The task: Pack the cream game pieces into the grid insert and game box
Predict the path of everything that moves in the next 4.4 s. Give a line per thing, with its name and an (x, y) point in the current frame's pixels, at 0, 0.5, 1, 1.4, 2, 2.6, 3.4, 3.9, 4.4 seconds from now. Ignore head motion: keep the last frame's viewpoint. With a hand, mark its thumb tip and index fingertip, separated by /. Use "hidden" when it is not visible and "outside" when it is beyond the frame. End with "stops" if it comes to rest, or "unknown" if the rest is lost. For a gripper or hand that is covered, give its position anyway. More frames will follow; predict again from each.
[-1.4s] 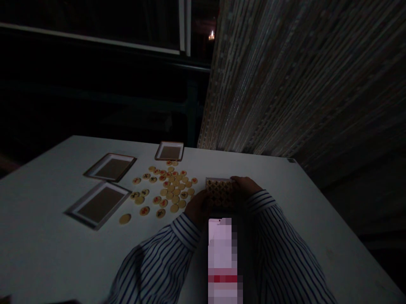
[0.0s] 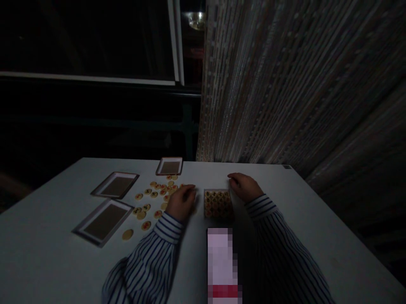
left hand: (194, 192)/(195, 187) (194, 181)/(194, 178) (195, 191)/(192, 189) (194, 193)/(190, 192) (195, 192)/(191, 192) (195, 190)/(192, 190) (202, 184)/(202, 183) (206, 186)/(207, 183) (208, 186)/(209, 182)
right hand: (231, 181)/(227, 177) (225, 176)/(222, 175) (221, 180)/(219, 181) (219, 183)/(217, 182) (218, 184)/(216, 182) (219, 184)/(216, 182) (222, 183)/(218, 180) (221, 183)/(217, 180) (219, 185)/(215, 182)

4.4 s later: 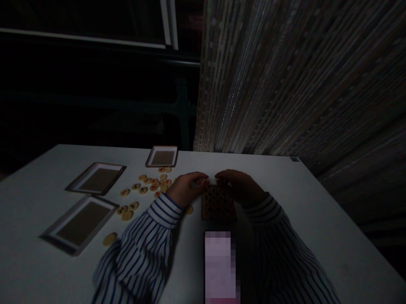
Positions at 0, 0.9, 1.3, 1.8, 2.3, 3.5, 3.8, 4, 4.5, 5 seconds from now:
right hand: (221, 183)/(215, 179) (218, 187)/(213, 182) (217, 186)/(214, 183) (216, 188)/(213, 180) (216, 187)/(212, 182) (223, 194)/(222, 191) (221, 197)/(223, 193) stops

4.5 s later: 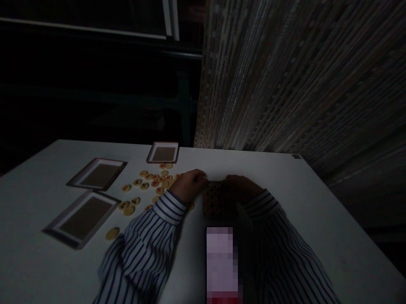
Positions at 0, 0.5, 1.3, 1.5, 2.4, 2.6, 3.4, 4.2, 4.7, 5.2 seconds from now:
left hand: (206, 180)/(207, 177) (207, 180)/(207, 178) (206, 179)/(206, 176) (207, 179)/(207, 177) (189, 211)/(192, 204) (181, 217)/(184, 210) (145, 216)/(149, 209) (148, 213)/(151, 205) (148, 213)/(152, 205) (146, 212)/(147, 205)
right hand: (224, 194)/(225, 191) (224, 194)/(225, 192) (234, 178)/(231, 177) (232, 176)/(232, 177) (226, 186)/(222, 183) (217, 191)/(216, 190) (194, 203)/(195, 202) (170, 215)/(169, 212) (175, 226)/(171, 217) (177, 227)/(172, 217)

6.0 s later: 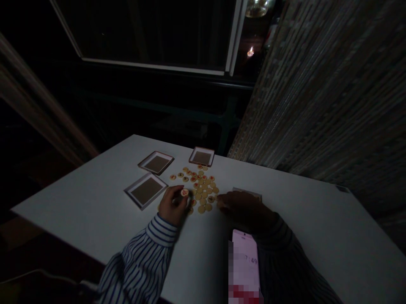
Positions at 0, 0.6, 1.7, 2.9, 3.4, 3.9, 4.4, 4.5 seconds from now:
round cream game piece with red character: (185, 193) (204, 192) (232, 192) hidden hidden hidden hidden hidden
left hand: (187, 195)/(184, 188) (207, 196)/(203, 187) (236, 197)/(231, 190) (239, 201)/(237, 194) (238, 199)/(239, 194) (232, 195)/(237, 195) stops
right hand: (223, 208)/(217, 198) (239, 200)/(233, 191) (260, 195)/(252, 183) (245, 197)/(238, 193) unknown

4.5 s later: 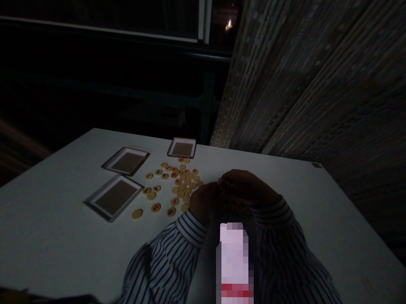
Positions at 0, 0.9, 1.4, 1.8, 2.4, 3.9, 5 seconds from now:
left hand: (216, 187)/(221, 185) (212, 187)/(215, 187) (213, 187)/(217, 187) (214, 188)/(217, 188) (214, 189)/(216, 188) (215, 189)/(218, 188) (211, 183)/(210, 178)
right hand: (224, 184)/(223, 184) (232, 188)/(230, 187) (229, 189)/(230, 189) (229, 190)/(229, 191) (230, 191)/(230, 192) (242, 175)/(238, 175) (241, 175)/(234, 170)

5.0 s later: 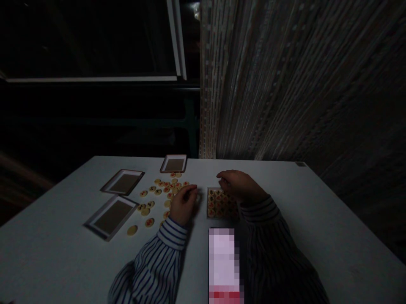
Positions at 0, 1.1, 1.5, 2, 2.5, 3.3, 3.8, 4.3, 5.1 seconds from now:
round cream game piece with red character: hidden hidden hidden hidden hidden hidden (180, 170) (188, 169) (201, 174)
left hand: (197, 191)/(197, 187) (173, 176)/(175, 172) (177, 185)/(178, 179) (177, 185)/(179, 183) (178, 184)/(178, 185) (179, 178)/(180, 176) (180, 173)/(181, 167) (188, 171)/(190, 165) (201, 177)/(203, 171)
right hand: (221, 181)/(217, 177) (208, 173)/(206, 171) (203, 176)/(200, 174) (203, 177)/(200, 173) (204, 177)/(200, 174) (204, 177)/(200, 173) (207, 176)/(203, 172) (214, 171)/(211, 166) (214, 172)/(212, 174)

